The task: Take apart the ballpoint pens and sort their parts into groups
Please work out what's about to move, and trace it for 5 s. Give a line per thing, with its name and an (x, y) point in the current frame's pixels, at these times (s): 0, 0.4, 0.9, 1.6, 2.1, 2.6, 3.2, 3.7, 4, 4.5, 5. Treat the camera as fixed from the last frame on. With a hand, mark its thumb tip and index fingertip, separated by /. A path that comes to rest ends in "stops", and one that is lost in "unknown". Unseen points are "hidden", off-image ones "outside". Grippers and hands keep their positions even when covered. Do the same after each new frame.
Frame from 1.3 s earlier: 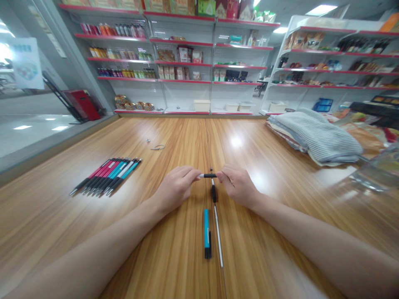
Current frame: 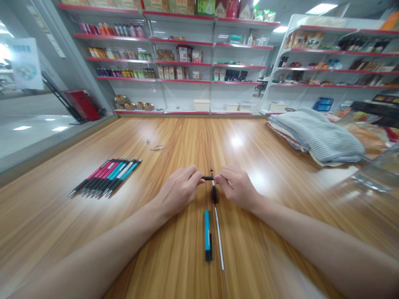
black pen grip section: (208, 178) (208, 178) (205, 177) (201, 172) (199, 173) (195, 165) (202, 166) stops
left hand: (202, 181)/(203, 180) (203, 182)/(205, 181) (199, 183)/(206, 177) (196, 178)/(203, 171) (198, 177)/(201, 173) (200, 170)/(196, 168) (210, 172)/(204, 170) stops
right hand: (217, 177)/(220, 185) (217, 178)/(220, 186) (217, 177)/(216, 180) (218, 168)/(213, 167) (219, 169)/(214, 165) (217, 169)/(216, 169) stops

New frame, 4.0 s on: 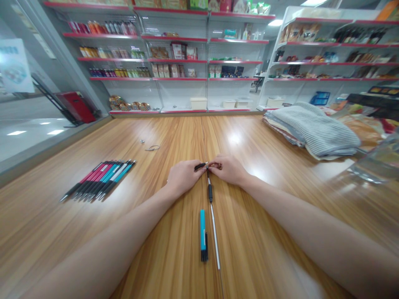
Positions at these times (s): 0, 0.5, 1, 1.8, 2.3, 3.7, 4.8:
left hand: (206, 168)/(202, 169) (207, 168)/(201, 170) (206, 168)/(201, 170) (204, 169)/(200, 169) (201, 169)/(206, 155) (202, 168)/(201, 171) (204, 168)/(201, 171)
right hand: (212, 168)/(210, 168) (212, 168)/(209, 167) (211, 168)/(209, 167) (212, 168)/(210, 166) (210, 165)/(210, 166) (212, 167)/(217, 170) (212, 167)/(218, 170)

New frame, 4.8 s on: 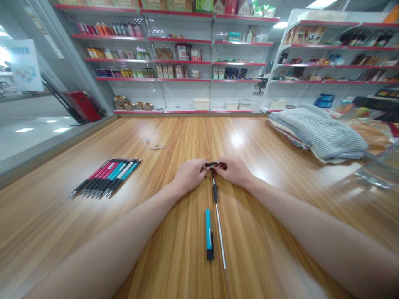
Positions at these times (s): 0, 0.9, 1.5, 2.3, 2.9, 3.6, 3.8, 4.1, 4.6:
left hand: (209, 168)/(205, 171) (207, 166)/(211, 165) (207, 168)/(209, 169) (209, 167)/(210, 168) (209, 167)/(209, 169) (208, 167)/(209, 167) stops
right hand: (217, 167)/(222, 171) (216, 165)/(217, 165) (216, 165)/(218, 170) (218, 163)/(221, 171) (218, 163)/(221, 167) (220, 161)/(219, 164) (220, 162)/(219, 162) (218, 161)/(220, 165) (219, 162)/(218, 161)

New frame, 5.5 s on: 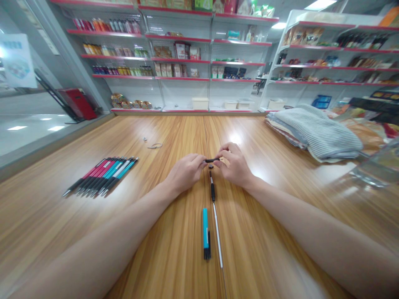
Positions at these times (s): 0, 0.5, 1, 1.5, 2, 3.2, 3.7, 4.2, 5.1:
white pen body with refill: hidden hidden hidden hidden (203, 160) (199, 161) (155, 202) (166, 220) (152, 238)
black pen grip section: (210, 160) (209, 160) (210, 160) (209, 161) (212, 158) hidden (240, 172) (243, 167) (243, 181)
left hand: (206, 164)/(207, 163) (206, 165)/(208, 163) (206, 164)/(207, 163) (206, 164)/(207, 164) (202, 162)/(203, 164) (199, 164)/(196, 169) (156, 203)/(152, 209) (162, 224)/(159, 226) (148, 244)/(141, 253)

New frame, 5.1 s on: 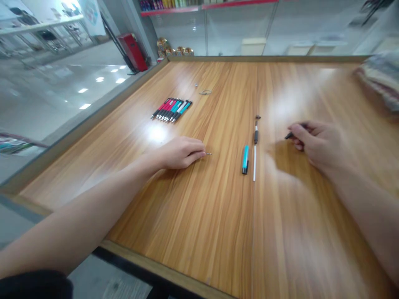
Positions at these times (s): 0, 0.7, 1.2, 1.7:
black pen grip section: (292, 134) (268, 142) (265, 140) (260, 137)
left hand: (204, 155)/(198, 160) (202, 156)/(196, 159) (197, 153)/(193, 156) (204, 154)/(206, 156)
right hand: (293, 127)/(290, 130) (271, 138)/(267, 136) (269, 145)/(262, 138) (265, 144)/(260, 130)

